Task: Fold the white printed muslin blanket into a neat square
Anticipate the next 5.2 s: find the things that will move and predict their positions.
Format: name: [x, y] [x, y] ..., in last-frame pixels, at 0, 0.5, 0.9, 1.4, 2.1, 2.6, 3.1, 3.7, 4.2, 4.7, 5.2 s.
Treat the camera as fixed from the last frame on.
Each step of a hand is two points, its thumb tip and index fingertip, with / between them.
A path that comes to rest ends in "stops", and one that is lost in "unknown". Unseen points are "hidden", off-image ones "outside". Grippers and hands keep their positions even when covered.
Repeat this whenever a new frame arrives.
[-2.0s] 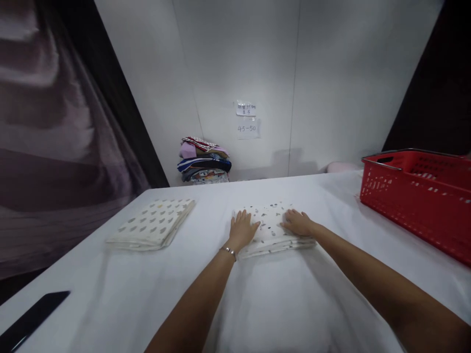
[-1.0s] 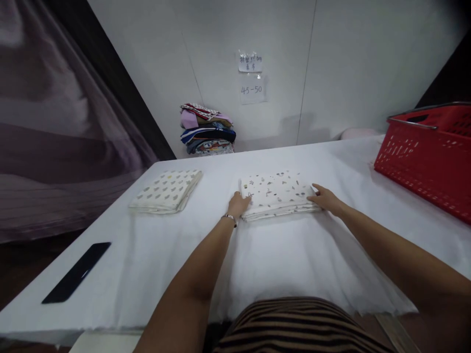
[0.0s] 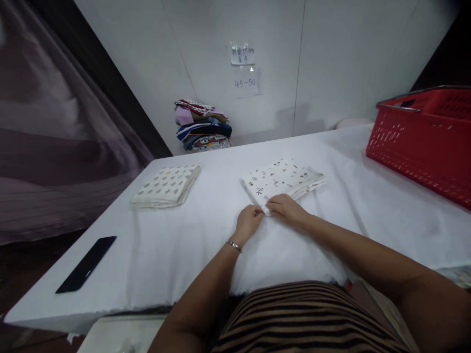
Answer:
white printed muslin blanket: [282, 184] [281, 183] [279, 181] [279, 178] [276, 181] [275, 180] [276, 180] [277, 181] [278, 180] [285, 176] [281, 200]
left hand: [261, 214]/[262, 214] [269, 215]/[264, 213] [265, 215]/[263, 215] [264, 212]/[267, 208] [266, 211]/[267, 210] [265, 211]/[266, 212] [268, 212]/[273, 202] [257, 210]/[272, 198] [253, 208]/[268, 195] [234, 165]/[228, 143] [244, 179]/[244, 174]
right hand: [272, 211]/[265, 209] [271, 207]/[265, 206] [269, 208]/[265, 207] [270, 212]/[265, 208] [313, 175]/[316, 178] [314, 176]/[319, 179] [312, 180]/[319, 182] [311, 180]/[316, 182] [312, 174]/[312, 169] [340, 130]/[327, 145] [297, 167]/[302, 170]

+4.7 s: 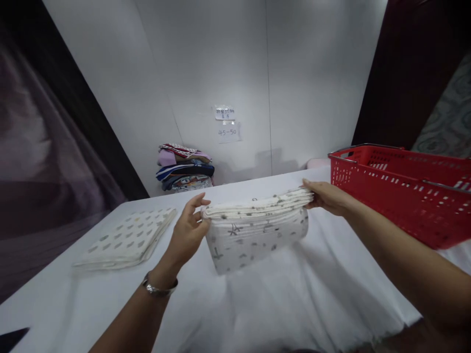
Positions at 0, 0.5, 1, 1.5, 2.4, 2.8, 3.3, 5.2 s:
white printed muslin blanket: [258, 229] [262, 247] [264, 248] [264, 252] [263, 250] [263, 249] [261, 249] [261, 245]
left hand: [209, 219]/[205, 195] [224, 224]/[225, 219] [233, 227]/[233, 222] [232, 227]/[232, 229] [235, 220]/[233, 226] [235, 219]/[234, 225] [249, 223]/[247, 215] [225, 228]/[224, 228]
right hand: [302, 182]/[295, 193] [276, 210]/[281, 211] [274, 215]/[271, 212] [273, 216]/[271, 219] [266, 213]/[266, 216] [264, 213]/[261, 213] [256, 221]/[254, 213] unknown

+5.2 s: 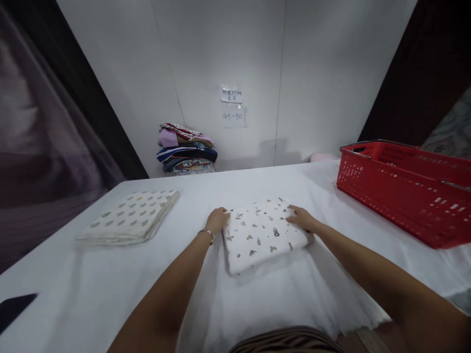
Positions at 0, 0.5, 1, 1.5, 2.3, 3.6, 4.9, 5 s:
white printed muslin blanket: [265, 232] [276, 226] [274, 225] [273, 224] [272, 221] [274, 229] stops
left hand: [229, 214]/[228, 213] [242, 231]/[238, 237] [235, 240]/[239, 235] [234, 240]/[236, 238] [233, 239]/[234, 239] [236, 235]/[233, 238] stops

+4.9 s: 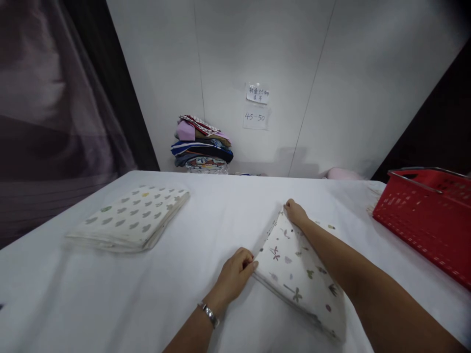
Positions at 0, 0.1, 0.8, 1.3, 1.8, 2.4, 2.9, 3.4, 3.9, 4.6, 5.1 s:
white printed muslin blanket: [303, 263] [303, 263] [302, 261] [301, 258] [306, 263] [306, 263] [302, 256] [309, 252] [311, 252] [308, 250] [310, 248]
left hand: [255, 262]/[251, 269] [255, 262]/[251, 268] [255, 261]/[251, 268] [255, 259]/[251, 264] [280, 277]/[280, 258] [279, 272]/[278, 257] [270, 238]/[266, 242] [290, 263]/[272, 247] [279, 251]/[278, 253] [273, 235]/[274, 237] [273, 217]/[267, 219]
right hand: [286, 205]/[286, 206] [286, 206]/[286, 204] [275, 221]/[277, 212] [268, 225]/[272, 215] [281, 219]/[283, 208] [286, 220]/[287, 210] [329, 253]/[338, 238] [323, 231]/[318, 218] [288, 249]/[282, 243] [280, 245]/[277, 248] [277, 252]/[273, 249]

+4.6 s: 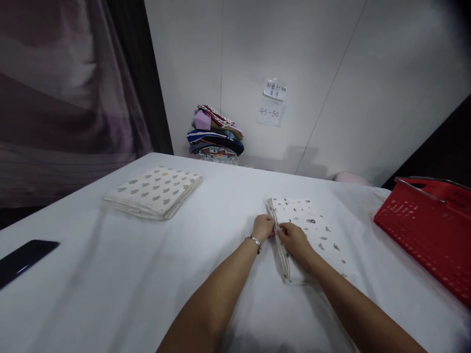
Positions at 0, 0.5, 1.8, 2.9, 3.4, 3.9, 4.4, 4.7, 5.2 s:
white printed muslin blanket: [306, 237] [308, 236] [301, 237] [310, 227] [310, 226] [312, 228] [311, 226] stops
left hand: [275, 222]/[276, 225] [277, 207]/[271, 209] [272, 202]/[273, 201] [273, 219]/[284, 218] [320, 264]/[323, 262] [314, 262]/[316, 257] [276, 219]/[281, 221] [280, 222]/[282, 225] [278, 222]/[280, 225]
right hand: [280, 231]/[278, 234] [278, 236]/[274, 233] [330, 249]/[336, 239] [339, 270]/[332, 261] [331, 276]/[332, 274] [334, 282]/[323, 268] [318, 262]/[316, 261] [314, 257]/[313, 259] [317, 259]/[311, 261]

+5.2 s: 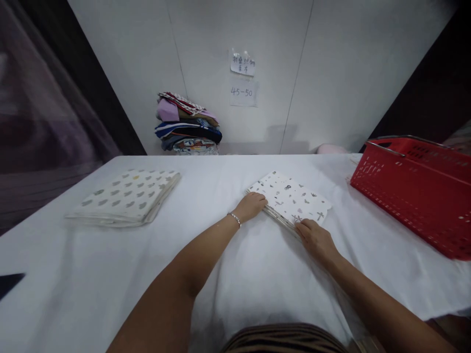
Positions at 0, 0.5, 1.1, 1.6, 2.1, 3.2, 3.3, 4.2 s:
left hand: [261, 204]/[265, 206] [265, 207]/[266, 206] [264, 204]/[265, 206] [261, 204]/[261, 205] [256, 201]/[257, 203] [260, 193]/[263, 189] [263, 196]/[265, 190] [251, 199]/[250, 194]
right hand: [299, 229]/[295, 232] [299, 230]/[294, 229] [301, 228]/[298, 230] [300, 229]/[296, 231] [292, 224]/[286, 218] [286, 221]/[279, 221] [286, 221]/[279, 220] [309, 243]/[295, 231]

